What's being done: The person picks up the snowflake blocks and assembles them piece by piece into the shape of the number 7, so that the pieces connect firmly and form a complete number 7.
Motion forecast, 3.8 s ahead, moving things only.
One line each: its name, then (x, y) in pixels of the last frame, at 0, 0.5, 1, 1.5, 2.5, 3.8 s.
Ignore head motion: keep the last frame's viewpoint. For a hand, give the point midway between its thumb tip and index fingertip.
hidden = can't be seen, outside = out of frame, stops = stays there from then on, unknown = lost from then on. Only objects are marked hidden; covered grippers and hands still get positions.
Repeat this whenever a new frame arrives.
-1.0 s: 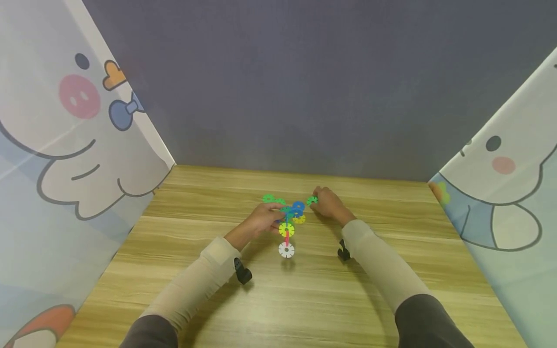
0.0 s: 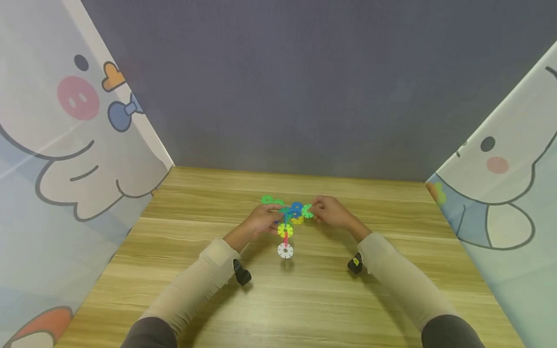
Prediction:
multicolored snowflake block assembly: (285, 229) (286, 229) (287, 231) (288, 232) (278, 233) (273, 236)
light green snowflake block: (307, 211) (307, 214) (306, 215) (304, 216) (297, 217) (296, 220)
left hand: (284, 214) (284, 214) (286, 215) (287, 215) (293, 215) (295, 224)
right hand: (310, 211) (310, 214) (308, 215) (306, 216) (299, 220) (301, 214)

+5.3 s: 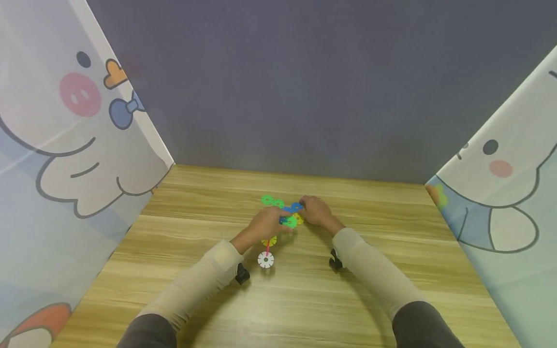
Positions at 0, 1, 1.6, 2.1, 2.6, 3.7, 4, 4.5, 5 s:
right hand: (299, 209) (301, 210) (297, 207) (298, 209) (302, 215) (298, 225) (297, 225) stops

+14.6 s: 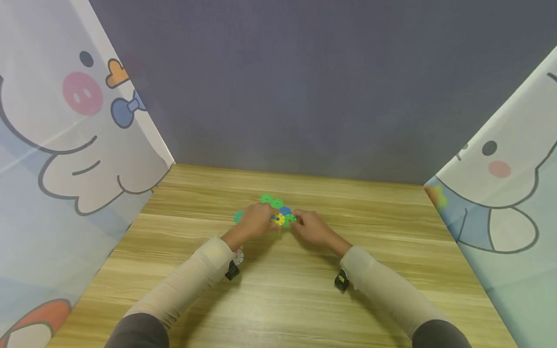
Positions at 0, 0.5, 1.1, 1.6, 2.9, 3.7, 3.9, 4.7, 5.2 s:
yellow snowflake block: (279, 219) (279, 220) (285, 223) (282, 223) (279, 231) (279, 228) stops
blue snowflake block: (285, 211) (285, 211) (285, 211) (285, 211) (284, 212) (287, 211) (287, 212) (293, 213) (295, 220)
left hand: (279, 223) (278, 224) (283, 227) (281, 228) (277, 236) (277, 233) stops
right hand: (289, 226) (290, 225) (289, 226) (288, 229) (286, 216) (287, 215) (288, 218) (292, 215) (294, 219)

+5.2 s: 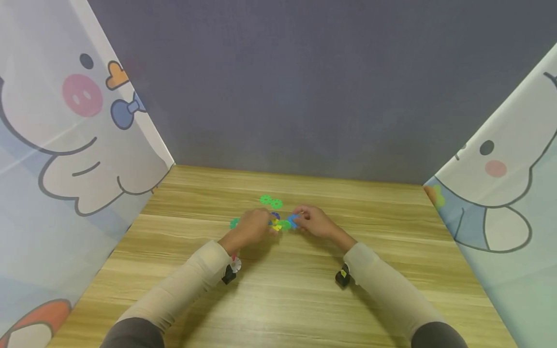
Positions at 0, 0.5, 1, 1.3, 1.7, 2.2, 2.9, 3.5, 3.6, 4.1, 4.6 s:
left hand: (276, 232) (276, 231) (277, 229) (277, 227) (278, 229) (276, 222) (284, 223) (285, 224) (284, 224) (282, 229) (280, 229)

